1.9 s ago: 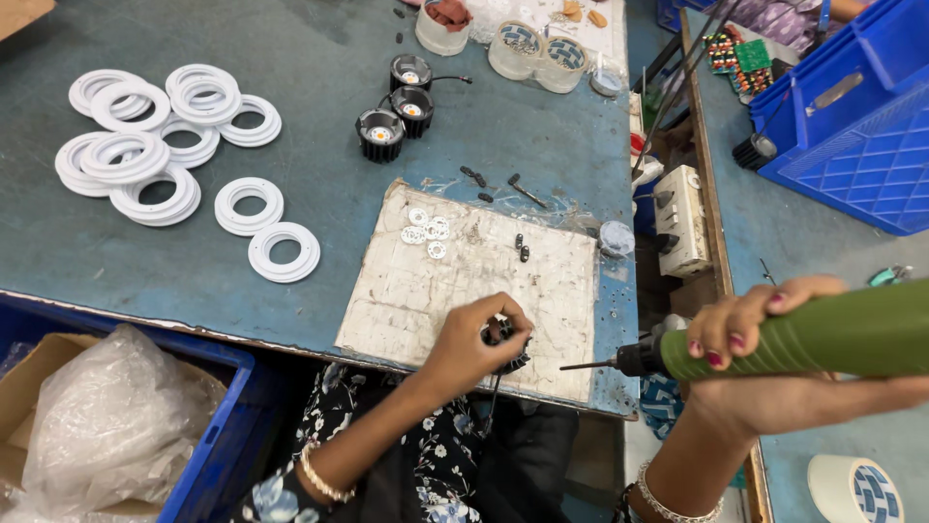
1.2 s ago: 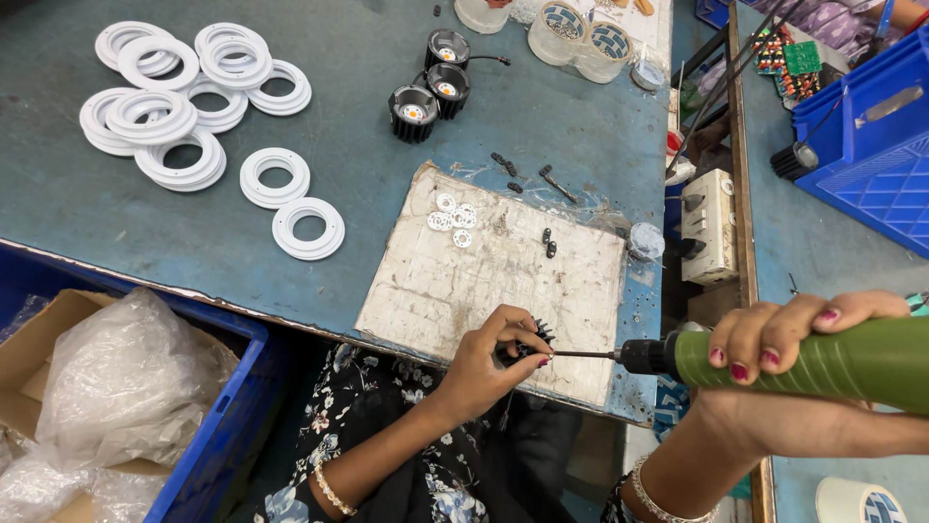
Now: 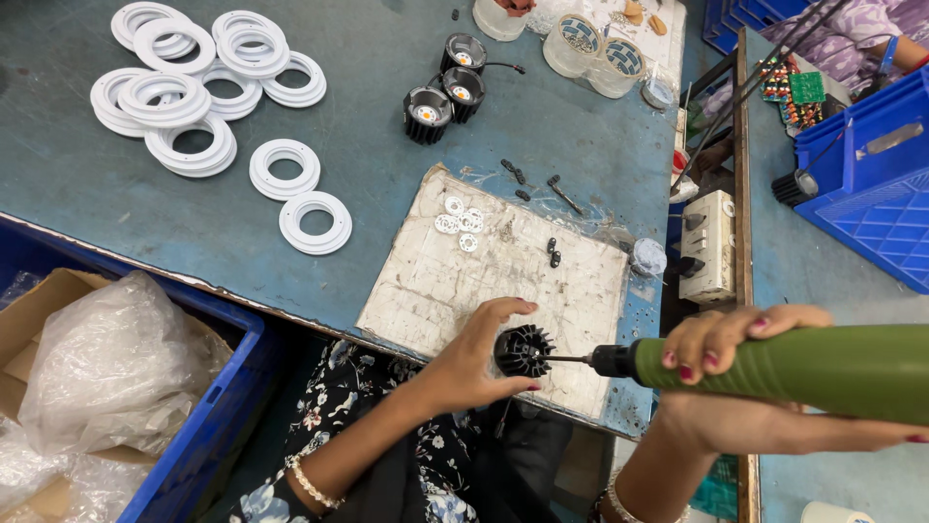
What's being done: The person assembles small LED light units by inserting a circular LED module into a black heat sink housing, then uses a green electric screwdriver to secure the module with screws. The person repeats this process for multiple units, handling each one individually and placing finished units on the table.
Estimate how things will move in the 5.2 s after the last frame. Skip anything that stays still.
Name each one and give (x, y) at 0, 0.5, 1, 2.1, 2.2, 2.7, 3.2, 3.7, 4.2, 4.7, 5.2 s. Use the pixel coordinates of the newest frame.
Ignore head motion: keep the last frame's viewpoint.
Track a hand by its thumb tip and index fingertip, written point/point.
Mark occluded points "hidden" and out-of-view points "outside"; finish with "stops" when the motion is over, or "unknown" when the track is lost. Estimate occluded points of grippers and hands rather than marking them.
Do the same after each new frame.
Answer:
green electric screwdriver: (791, 366) (753, 360) (724, 347) (723, 327) (718, 324) (719, 315) (736, 353) (725, 340) (710, 330) (752, 346) (789, 384)
left hand: (533, 388)/(526, 309) (502, 378)/(524, 304) (529, 392)/(537, 306) stops
right hand: (894, 450)/(747, 363) (812, 435)/(700, 330) (790, 420)/(678, 315) (640, 297)/(662, 302) (641, 294)/(659, 304) (643, 285)/(668, 286) (645, 316)/(674, 319) (641, 296)/(667, 307) (651, 288)/(671, 299) (829, 408)/(736, 314) (843, 421)/(798, 350)

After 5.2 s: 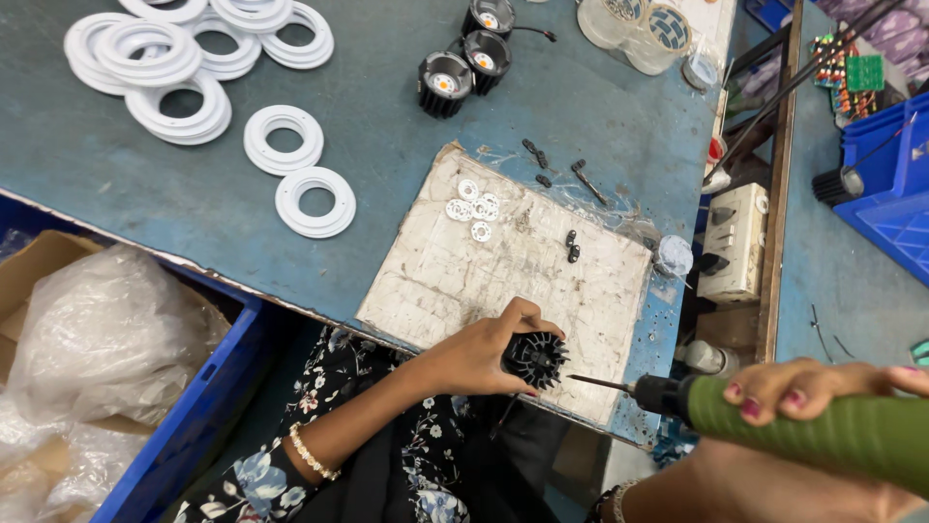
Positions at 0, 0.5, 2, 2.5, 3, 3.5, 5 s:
green electric screwdriver: (820, 427) (793, 446) (892, 405) (902, 420) (881, 440) (849, 446) (766, 385)
left hand: (534, 399)/(534, 325) (538, 390)/(534, 315) (535, 241)/(533, 243) (526, 233)/(526, 229) (560, 346)/(557, 339) (547, 391)/(553, 360) (514, 388)/(531, 295)
right hand: (877, 475)/(835, 392) (844, 451)/(840, 446) outside/(859, 376) outside/(840, 389) outside/(856, 428) outside/(859, 438) (855, 475)/(722, 342)

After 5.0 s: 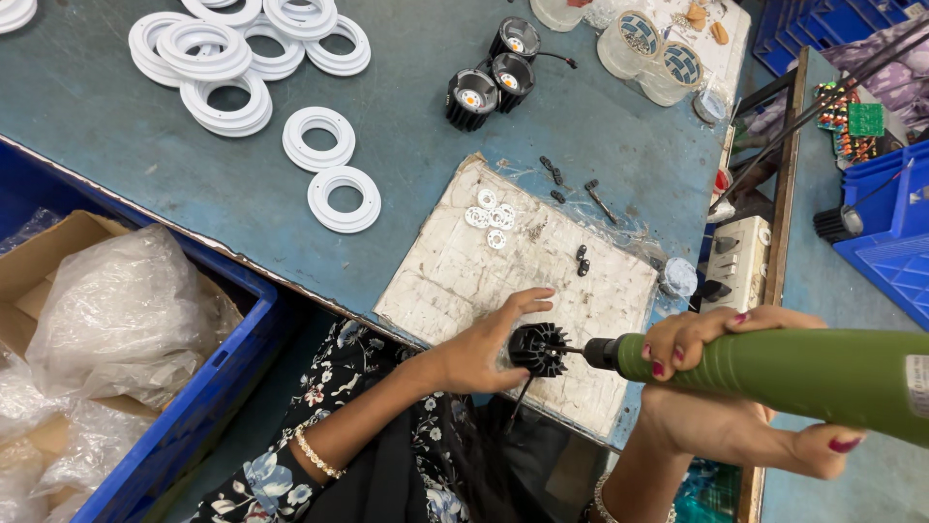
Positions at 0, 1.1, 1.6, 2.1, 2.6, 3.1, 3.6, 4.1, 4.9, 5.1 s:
green electric screwdriver: (777, 370) (776, 363) (778, 369) (770, 367) (768, 382) (789, 391) (774, 372) (738, 335) outside outside
left hand: (524, 380)/(546, 290) (539, 390)/(549, 304) (542, 390)/(554, 297) (541, 388)/(549, 297) (542, 389)/(545, 302) (540, 392)/(545, 310) (541, 390)/(544, 302) (540, 385)/(543, 302) (506, 311)/(530, 315) (498, 315)/(536, 331)
right hand: (861, 448)/(734, 335) (868, 460)/(753, 345) (768, 343)/(771, 331) (741, 331)/(756, 336) (743, 344)/(762, 348) (767, 351)/(777, 351) (744, 334)/(746, 336) (705, 299)/(716, 307) (816, 420)/(894, 416) (529, 408)/(630, 350)

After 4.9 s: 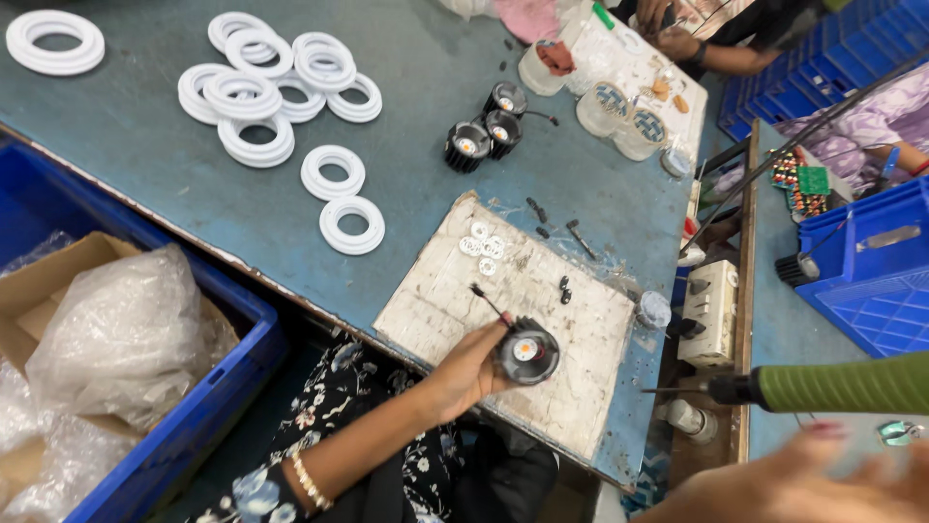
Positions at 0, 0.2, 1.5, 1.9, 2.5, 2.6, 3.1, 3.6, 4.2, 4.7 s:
green electric screwdriver: (849, 386) (849, 386) (849, 386) outside outside outside outside (925, 389) stops
black finned heat sink housing with LED: (527, 353) (525, 357) (550, 142) stops
black finned heat sink housing: (797, 269) (797, 269) hidden hidden (863, 290) (848, 287) (612, 426) (538, 395) (548, 393) (549, 393)
left hand: (502, 323)/(524, 330) (496, 326)/(530, 343) (601, 380)/(598, 308) (840, 322)/(864, 305) (850, 227)/(871, 187) (845, 231)/(866, 194) (816, 292)/(818, 249) (537, 445)/(536, 366) (547, 431)/(551, 358) (543, 435)/(565, 377)
right hand: (764, 394)/(828, 391) (523, 399)/(611, 346) (759, 435)/(790, 436) (759, 317)/(795, 307) (828, 292)/(862, 284) (825, 293)/(853, 286) (605, 460)/(625, 447) (537, 435)/(562, 410) (549, 417)/(557, 406) (581, 416)/(579, 399)

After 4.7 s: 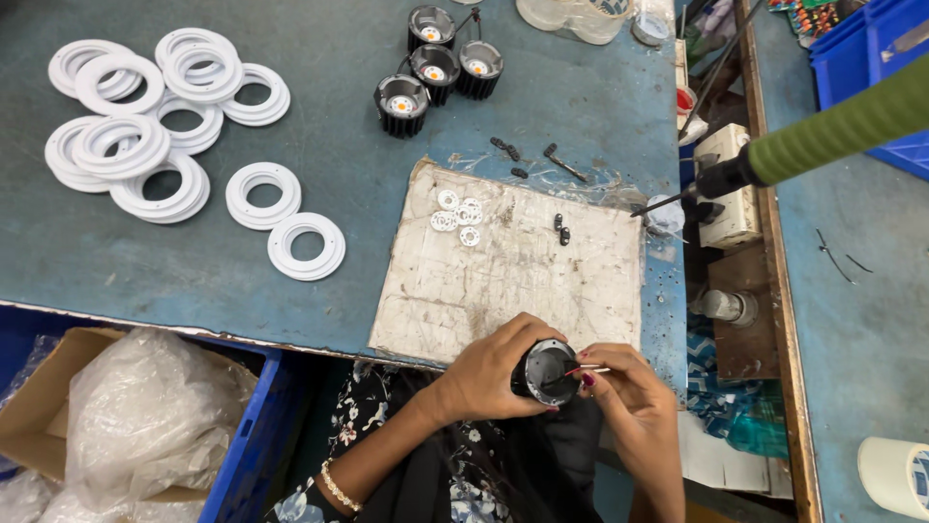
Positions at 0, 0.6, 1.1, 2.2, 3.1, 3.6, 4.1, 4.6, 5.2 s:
black finned heat sink housing: (547, 372) (550, 354) (536, 347) (546, 347) stops
small round white LED holder: (469, 235) (469, 235) (469, 235) (469, 235) (469, 235) (478, 248) (582, 294) (578, 354) (569, 349)
square LED chip with yellow centre: (592, 366) (589, 361) hidden (556, 341) (564, 346) stops
left hand: (556, 409)/(562, 344) (554, 393)/(555, 324) (558, 368)/(551, 315) (537, 341)/(546, 337) (551, 350)/(545, 349) (552, 358)/(550, 352) (545, 353)/(542, 349) (546, 356)/(550, 348) (546, 355)/(551, 348)
right hand: (591, 378)/(584, 361) (608, 368)/(587, 348) (574, 342)/(575, 334) (570, 352)/(562, 344) (510, 274)/(504, 253) (469, 264)/(469, 243) (594, 293)/(584, 285) (593, 364)/(586, 354) (584, 353)/(579, 347)

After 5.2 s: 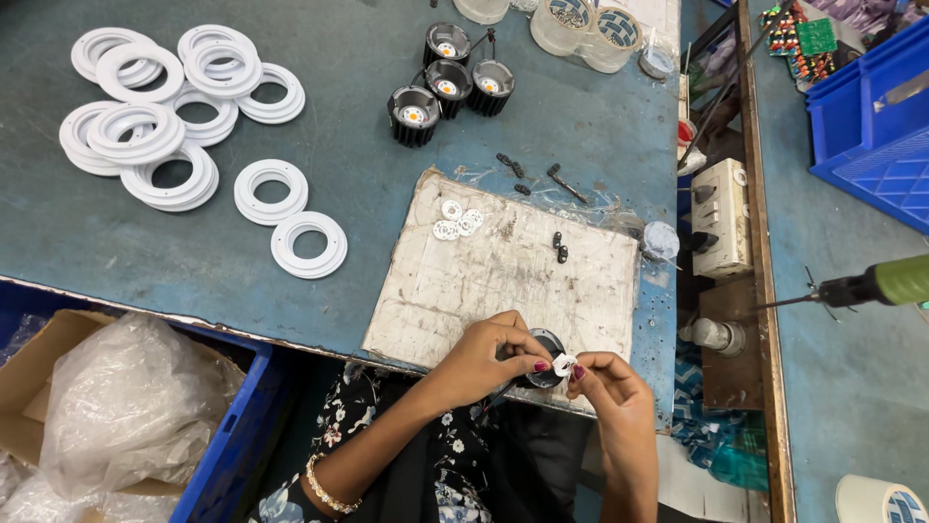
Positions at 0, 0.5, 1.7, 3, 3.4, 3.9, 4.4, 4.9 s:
right hand: (579, 370)/(574, 364) (576, 363)/(574, 354) (569, 370)/(564, 360) (568, 379)/(566, 363) stops

